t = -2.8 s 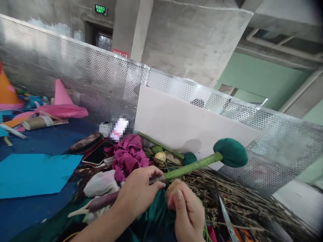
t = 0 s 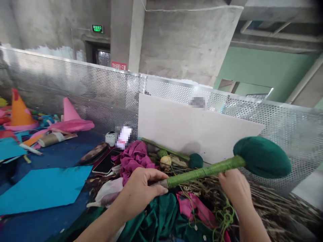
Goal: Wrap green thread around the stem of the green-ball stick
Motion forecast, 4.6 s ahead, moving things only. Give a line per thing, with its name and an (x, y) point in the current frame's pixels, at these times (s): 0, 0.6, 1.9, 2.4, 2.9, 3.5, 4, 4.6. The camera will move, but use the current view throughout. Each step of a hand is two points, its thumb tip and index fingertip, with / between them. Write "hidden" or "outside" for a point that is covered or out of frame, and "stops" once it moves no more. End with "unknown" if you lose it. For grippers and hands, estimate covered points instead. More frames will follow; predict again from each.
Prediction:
green-ball stick with looped handle: (174, 181) (170, 173) (174, 192) (179, 195) (181, 195) (168, 177) (173, 180) (168, 170)
green thread: (215, 195) (215, 216) (219, 209) (198, 214) (199, 214) (222, 219) (198, 204) (169, 186)
left hand: (166, 191)/(170, 183) (167, 183)/(169, 176) (168, 193)/(171, 195) (173, 195)/(178, 195) (177, 197)/(182, 195) (158, 179)/(164, 174) (167, 189)/(168, 183) (167, 181)/(167, 178)
right hand: (210, 167)/(210, 176) (180, 194)/(173, 207) (180, 180)/(176, 191) (182, 175)/(182, 189) (181, 176)/(181, 190) (239, 167)/(241, 177) unknown

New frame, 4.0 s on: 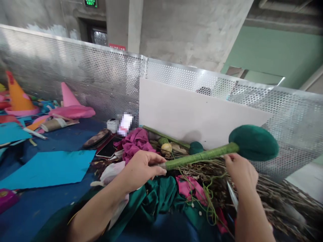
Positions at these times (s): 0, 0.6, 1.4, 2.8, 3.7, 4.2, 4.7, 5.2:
green-ball stick with looped handle: (173, 164) (168, 155) (172, 164) (174, 179) (169, 165) (174, 164) (167, 153) (174, 161)
green thread: (196, 185) (169, 169) (203, 205) (191, 196) (212, 198) (213, 200) (208, 202) (207, 207)
left hand: (167, 172)/(168, 166) (166, 165)/(166, 162) (168, 173)/(169, 163) (166, 182)/(169, 185) (159, 166)/(165, 161) (164, 173)/(169, 165) (165, 164)/(166, 157) (170, 172)/(170, 159)

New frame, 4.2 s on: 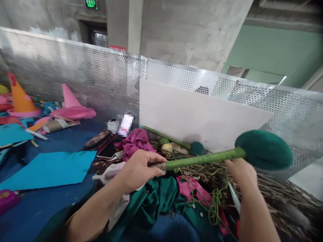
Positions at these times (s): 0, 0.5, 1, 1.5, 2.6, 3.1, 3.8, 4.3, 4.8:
green-ball stick with looped handle: (174, 165) (167, 154) (174, 162) (171, 166) (179, 175) (169, 163) (170, 159) (172, 160) (175, 162)
green thread: (215, 200) (209, 203) (208, 208) (169, 157) (178, 158) (216, 195) (182, 177) (178, 171) (212, 201)
left hand: (164, 174)/(170, 166) (165, 165)/(167, 157) (171, 173)/(171, 159) (166, 173)/(170, 169) (173, 176)/(180, 175) (158, 165)/(166, 161) (165, 168)/(170, 158) (166, 169)/(169, 161) (168, 170)/(170, 162)
right hand: (223, 148)/(218, 147) (175, 173)/(171, 183) (183, 179)/(178, 195) (178, 172)/(172, 179) (179, 161)/(177, 171) (246, 154)/(241, 157) (181, 163)/(177, 157) (187, 169)/(179, 186) (179, 176)/(175, 195)

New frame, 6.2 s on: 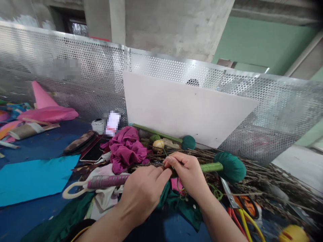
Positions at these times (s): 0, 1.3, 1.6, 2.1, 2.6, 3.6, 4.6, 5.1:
green-ball stick with looped handle: (169, 174) (156, 159) (151, 151) (156, 157) (158, 158) (159, 171) (163, 171) (153, 161)
green thread: (216, 193) (201, 181) (195, 167) (147, 181) (157, 181) (165, 184) (184, 195) (202, 183)
left hand: (164, 176)/(171, 173) (146, 169)/(152, 160) (144, 163)/(147, 154) (152, 167)/(155, 159) (155, 169)/(156, 158) (157, 173)/(160, 171) (155, 174)/(164, 170) (144, 165)/(152, 159)
right hand: (168, 158)/(167, 169) (213, 143)/(216, 147) (214, 144)/(216, 148) (148, 174)/(148, 178) (168, 171)/(164, 190) (168, 163)/(159, 168) (167, 157)/(163, 168) (228, 142)/(227, 149)

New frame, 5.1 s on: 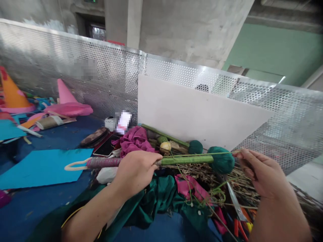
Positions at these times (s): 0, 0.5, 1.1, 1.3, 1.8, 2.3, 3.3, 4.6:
green-ball stick with looped handle: (163, 161) (171, 161) (169, 154) (171, 160) (173, 162) (171, 172) (180, 166) (172, 165)
green thread: (209, 188) (206, 190) (171, 166) (175, 171) (174, 171) (173, 159) (188, 190) (194, 202)
left hand: (154, 163)/(161, 159) (165, 172)/(168, 163) (165, 166)/(167, 160) (170, 172)/(169, 162) (168, 172)/(168, 163) (169, 179)/(174, 178) (173, 174)/(175, 175) (168, 169)/(172, 169)
right hand: (240, 150)/(238, 157) (215, 149)/(217, 153) (179, 174)/(171, 183) (185, 168)/(178, 187) (179, 175)/(174, 192) (181, 166)/(178, 183) (188, 151)/(192, 167) (182, 164)/(179, 174)

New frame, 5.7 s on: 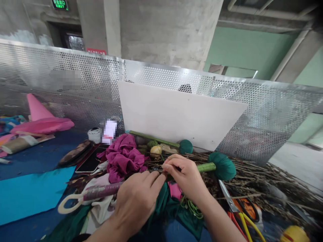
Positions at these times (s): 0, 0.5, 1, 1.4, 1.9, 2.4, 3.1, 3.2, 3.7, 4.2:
green-ball stick with looped handle: (163, 177) (143, 165) (160, 169) (156, 162) (161, 166) (161, 165) (161, 181) (163, 182) (169, 184) (166, 179)
green thread: (191, 207) (196, 155) (177, 164) (157, 175) (164, 179) (157, 180) (184, 210) (185, 211) (165, 167) (187, 201)
left hand: (158, 181)/(165, 176) (135, 169)/(142, 162) (148, 182)/(154, 172) (150, 174)/(153, 165) (155, 176)/(159, 167) (154, 175)/(158, 167) (155, 183)/(158, 186) (155, 183)/(157, 188) (160, 187)/(167, 184) (152, 182)/(164, 178)
right hand: (165, 164)/(164, 173) (226, 148)/(224, 153) unknown

